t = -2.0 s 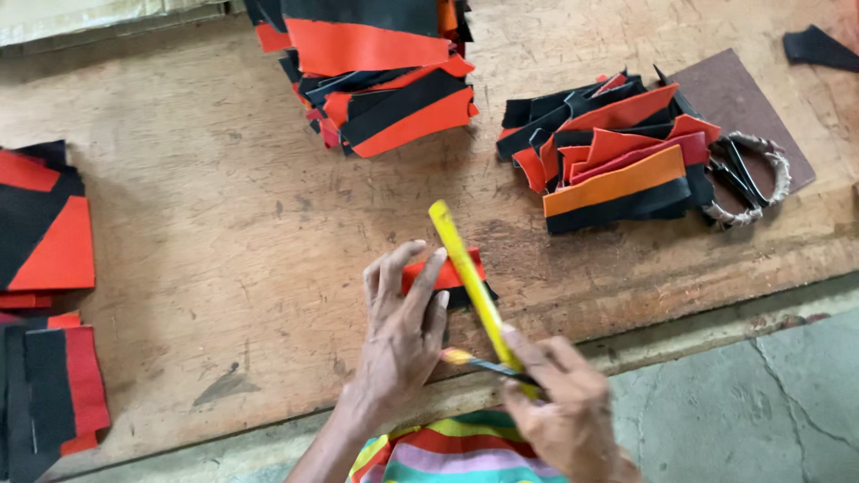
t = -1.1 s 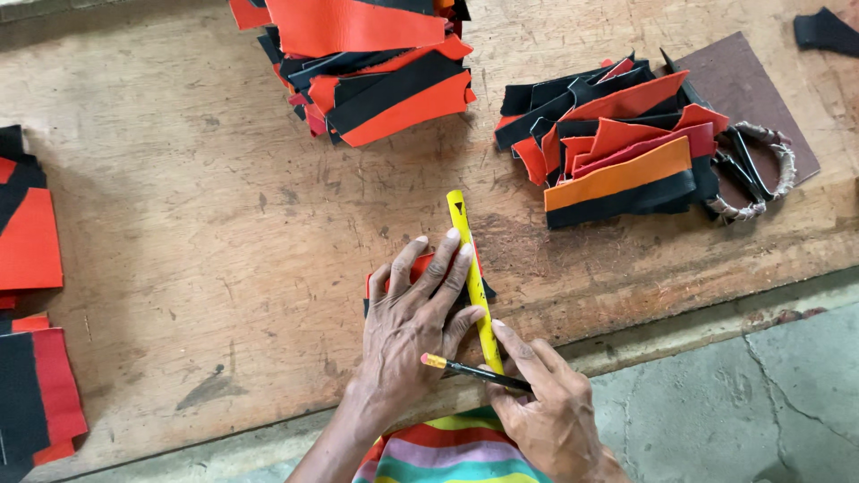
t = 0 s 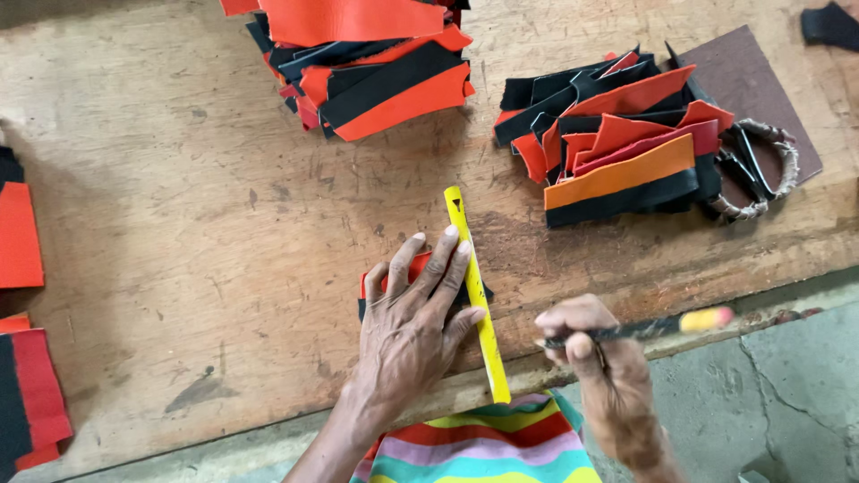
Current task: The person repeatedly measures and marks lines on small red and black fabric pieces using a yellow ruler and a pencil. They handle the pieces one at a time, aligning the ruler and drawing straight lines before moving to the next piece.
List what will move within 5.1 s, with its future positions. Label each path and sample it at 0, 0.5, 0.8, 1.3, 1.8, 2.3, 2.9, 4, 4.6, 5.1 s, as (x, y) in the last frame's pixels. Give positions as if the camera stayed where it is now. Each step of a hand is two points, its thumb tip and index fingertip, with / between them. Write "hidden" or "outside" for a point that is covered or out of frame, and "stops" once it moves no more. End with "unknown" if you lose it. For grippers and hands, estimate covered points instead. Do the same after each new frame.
yellow ruler: (476, 295) (475, 289) (475, 287) (472, 287) (435, 302) (443, 285) (524, 260) (442, 301) (447, 301) (451, 290)
black pencil with eraser: (634, 329) (584, 288) (579, 285) (603, 248) (484, 327) (480, 323) (562, 305) (473, 401) (485, 423) (477, 387)
left hand: (480, 314)/(462, 245) (486, 314)/(459, 242) (486, 315)/(459, 243) (484, 314)/(458, 244) (386, 307)/(343, 264) (386, 284)/(374, 253) (375, 246)/(369, 207) (430, 309)/(421, 261) (434, 338)/(422, 269) (436, 336)/(425, 265)
right hand: (573, 342)/(538, 330) (511, 299)/(515, 282) (505, 296)/(511, 282) (523, 264)/(525, 259) (484, 383)/(520, 334) (478, 362)/(503, 329) (557, 343)/(552, 331) (472, 414)/(476, 347) (491, 404)/(483, 358) (496, 400)/(485, 337)

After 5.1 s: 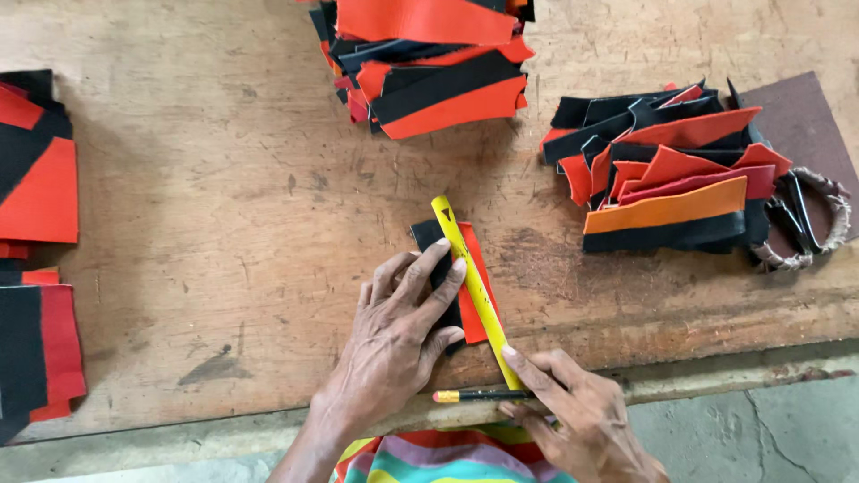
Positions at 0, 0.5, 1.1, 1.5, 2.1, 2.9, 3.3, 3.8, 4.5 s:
black pencil with eraser: (493, 396) (491, 393) (489, 391) (489, 391) (486, 388) (672, 302) (560, 209) (551, 202) (504, 377)
left hand: (460, 339)/(458, 267) (458, 344)/(462, 265) (460, 340)/(462, 263) (460, 339)/(463, 263) (461, 337)/(464, 262) (488, 331)/(463, 260) (488, 329)/(461, 251) (487, 326)/(460, 246) (457, 297)/(424, 238)
right hand: (509, 411)/(507, 346) (497, 413)/(500, 347) (498, 412)/(500, 346) (500, 409)/(501, 345) (501, 407)/(500, 345) (573, 291)/(555, 294) (491, 222)/(491, 218) (491, 232)/(493, 231) (519, 388)/(532, 349)

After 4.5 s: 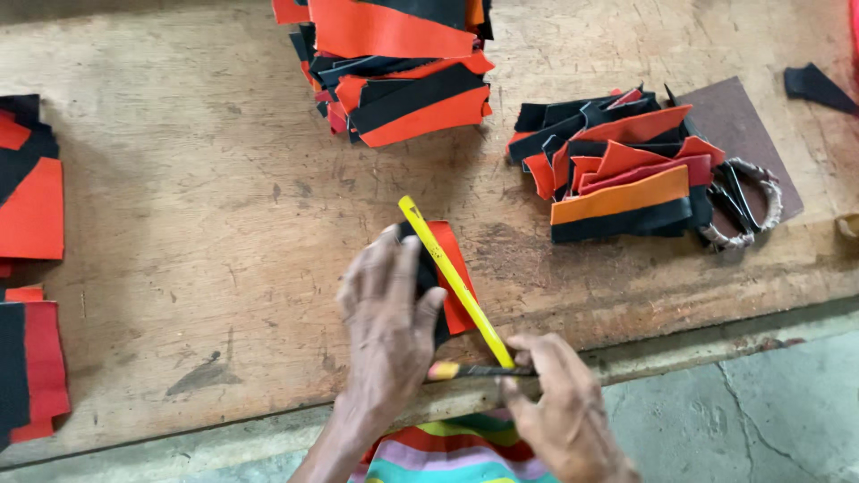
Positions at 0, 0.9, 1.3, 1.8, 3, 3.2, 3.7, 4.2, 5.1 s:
yellow ruler: (456, 283) (534, 252) (457, 297) (455, 294) (454, 293) (455, 299) (458, 297) stops
black pencil with eraser: (490, 370) (575, 355) (437, 452) (419, 445) (419, 445) (507, 431) (567, 286) (553, 278) (453, 312)
narrow red and black fabric piece: (436, 278) (411, 282) (414, 277) (414, 274) (411, 277) (411, 277) (414, 276) (415, 273) (418, 270)
left hand: (441, 295)/(407, 242) (379, 285)/(396, 258) (438, 298)/(431, 247) (438, 303)/(447, 251) (449, 307)/(448, 251) (450, 310)/(448, 251) (458, 309)/(455, 252) (456, 309)/(453, 249) (440, 305)/(436, 225)
right hand: (505, 379)/(514, 342) (581, 335)/(594, 326) (475, 405)/(474, 393) (459, 415)/(453, 395) (444, 416)/(450, 398) (479, 401)/(467, 389) (498, 294)/(502, 284) (486, 286)/(491, 276) (444, 353)/(478, 313)

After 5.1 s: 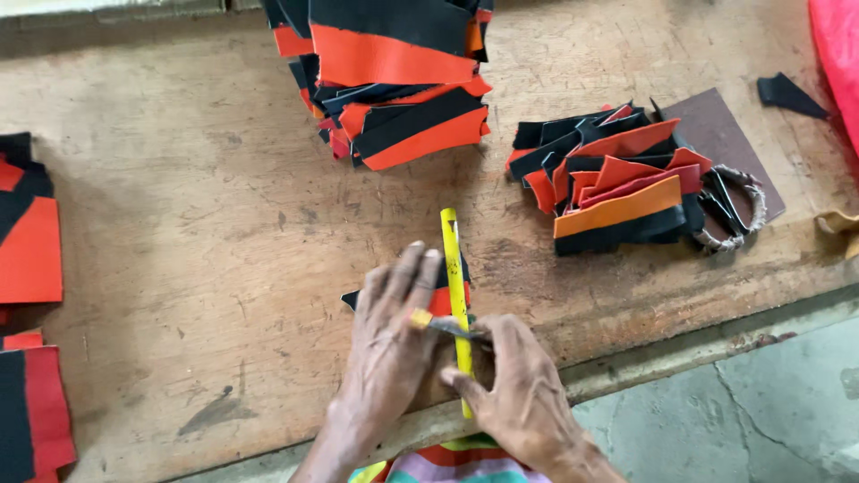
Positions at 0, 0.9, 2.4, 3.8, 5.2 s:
yellow ruler: (459, 311) (514, 295) (495, 289) (534, 272) (544, 273)
black pencil with eraser: (456, 331) (685, 237) (483, 361) (544, 284) (561, 292)
narrow red and black fabric piece: (419, 293) (589, 196) (563, 182) stops
wide red and black fabric piece: (392, 40) (392, 40) (392, 40) (373, 8) (384, 169)
bunch of red and black fabric pieces: hidden outside outside outside (365, 108)
left hand: (443, 325)/(433, 247) (622, 231)/(681, 147) (492, 226)/(486, 174) (413, 55)/outside (411, 184)/(414, 134)
right hand: (451, 374)/(481, 331) (678, 238)/(693, 210) (495, 369)/(501, 339) (529, 318)/(525, 301) (538, 325)/(534, 304)

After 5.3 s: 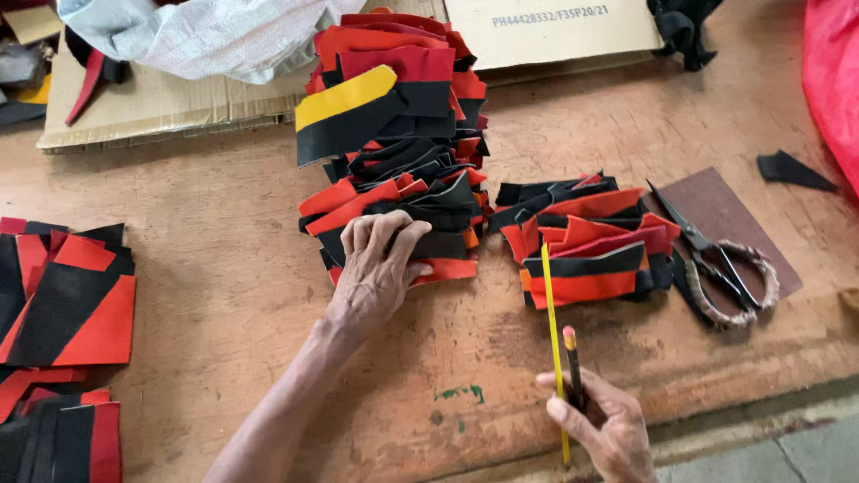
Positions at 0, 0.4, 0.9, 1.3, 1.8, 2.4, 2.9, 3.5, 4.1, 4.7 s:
yellow ruler: (556, 353) (561, 340) (609, 340) (610, 337) (602, 321) (582, 330) (495, 396) (480, 401) stops
black pencil with eraser: (574, 372) (577, 357) (630, 376) (626, 374) (616, 362) (603, 354) (494, 428) (484, 428) (482, 441) (479, 462)
wide red and black fabric piece: (405, 259) (416, 260) (433, 323) (433, 323) (432, 351) (416, 353) (416, 353) (417, 361) stops
bunch of red and black fabric pieces: (389, 212) (381, 235) stops
left hand: (429, 268)/(426, 225) (425, 263)/(421, 236) (582, 302)/(627, 252) (597, 275)/(631, 227) (421, 373)/(423, 317) (313, 354)/(307, 333) (379, 367)/(375, 343) (464, 380)/(456, 335) (482, 394)/(463, 338) (480, 396)/(460, 337)
right hand: (551, 401)/(545, 380) (554, 392)/(548, 374) (582, 394)/(576, 366) (586, 402)/(580, 372) (583, 387)/(575, 360) (567, 393)/(563, 356) (506, 462)/(514, 405) (489, 474)/(502, 406) outside/(503, 416) outside/(499, 448)

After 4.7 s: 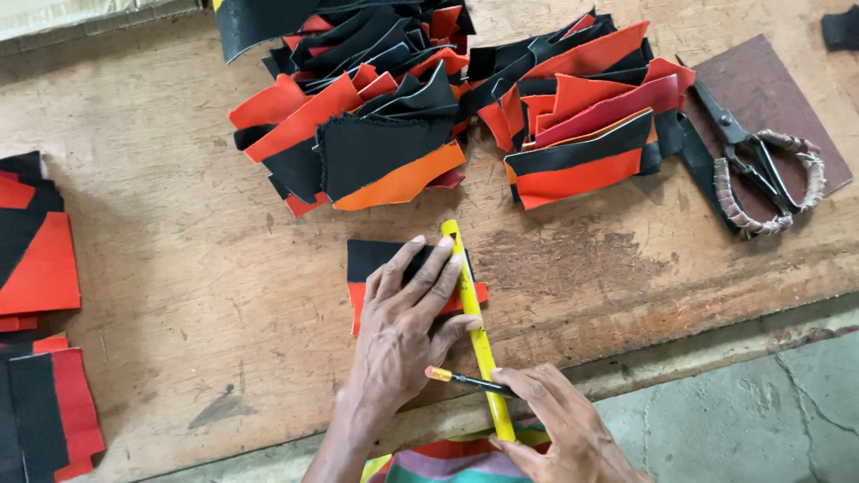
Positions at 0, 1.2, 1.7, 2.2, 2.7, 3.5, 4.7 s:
yellow ruler: (478, 331) (477, 326) (473, 321) (471, 328) (487, 318) (563, 260) (444, 299)
black pencil with eraser: (476, 382) (574, 293) (560, 299) (557, 360) (497, 369) (606, 317) (468, 359)
left hand: (478, 321)/(455, 256) (477, 321)/(454, 256) (475, 319)/(453, 256) (471, 328)/(453, 262) (335, 300)/(318, 266) (423, 349)/(420, 318) (422, 348)/(404, 283)
right hand: (499, 447)/(498, 370) (518, 305)/(519, 291) (498, 303)/(509, 291) (525, 357)/(529, 353) (507, 400)/(525, 372) (586, 348)/(605, 326) (471, 383)/(491, 363)

